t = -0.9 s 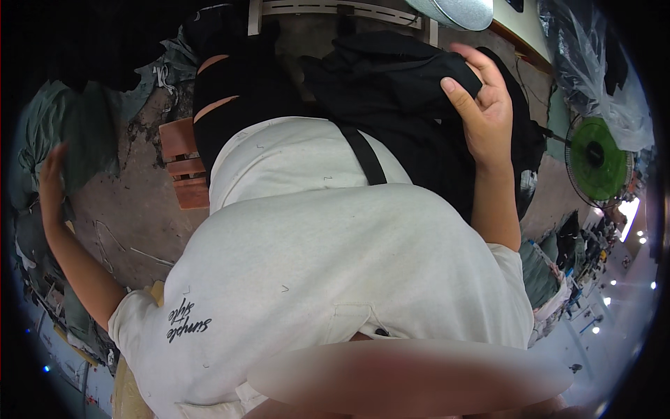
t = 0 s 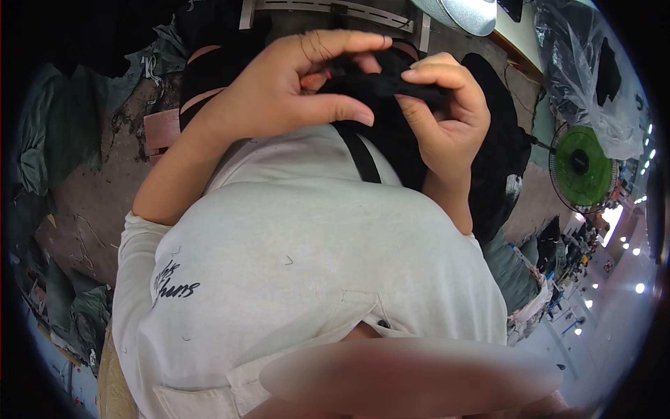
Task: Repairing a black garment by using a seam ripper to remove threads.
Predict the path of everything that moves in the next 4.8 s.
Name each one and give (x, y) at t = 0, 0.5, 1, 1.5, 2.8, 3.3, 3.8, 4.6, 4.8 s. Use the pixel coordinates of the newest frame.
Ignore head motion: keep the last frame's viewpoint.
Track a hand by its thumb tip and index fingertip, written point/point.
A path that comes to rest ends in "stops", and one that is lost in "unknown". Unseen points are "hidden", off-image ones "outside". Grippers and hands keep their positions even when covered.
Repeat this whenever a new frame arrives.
black garment: (385, 89) (361, 93) (345, 90) (373, 87) (346, 99) (343, 102) (365, 104) (364, 98) (369, 102)
orange-handled seam ripper: (312, 81) (273, 63) (274, 88) (278, 101) (271, 53) (276, 57) (273, 87) (257, 52) (274, 74)
left hand: (353, 101)/(384, 58) (319, 70)/(335, 70) (341, 100)/(365, 40) (353, 96)/(367, 91) (296, 53)/(313, 73) (301, 58)/(323, 76) (344, 99)/(345, 92) (324, 52)/(331, 52) (340, 86)/(346, 70)
right hand: (396, 93)/(406, 71) (374, 116)/(376, 93) (365, 84)/(378, 74) (409, 74)/(421, 63) (363, 92)/(366, 85) (370, 96)/(371, 81) (391, 98)/(398, 89) (410, 87)/(400, 81) (399, 98)/(399, 84)

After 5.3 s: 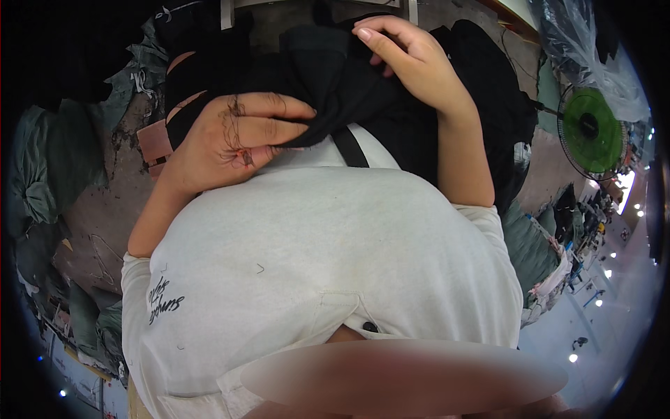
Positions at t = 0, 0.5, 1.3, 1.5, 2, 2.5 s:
black garment: (340, 89) (340, 104) (327, 99) (318, 109) (318, 70) (313, 76)
orange-handled seam ripper: (243, 157) (231, 159) (204, 146) (199, 141) (183, 100) (191, 86)
left hand: (283, 149)/(297, 138) (282, 159)/(293, 137) (260, 150)/(271, 133) (256, 151)/(266, 136) (222, 88)/(244, 63) (223, 74)/(248, 57)
right hand: (365, 32)/(354, 30) (304, 72)/(296, 60) (323, 53)/(313, 41) (317, 102)/(282, 80) (349, 30)/(334, 15) (351, 55)/(347, 41)

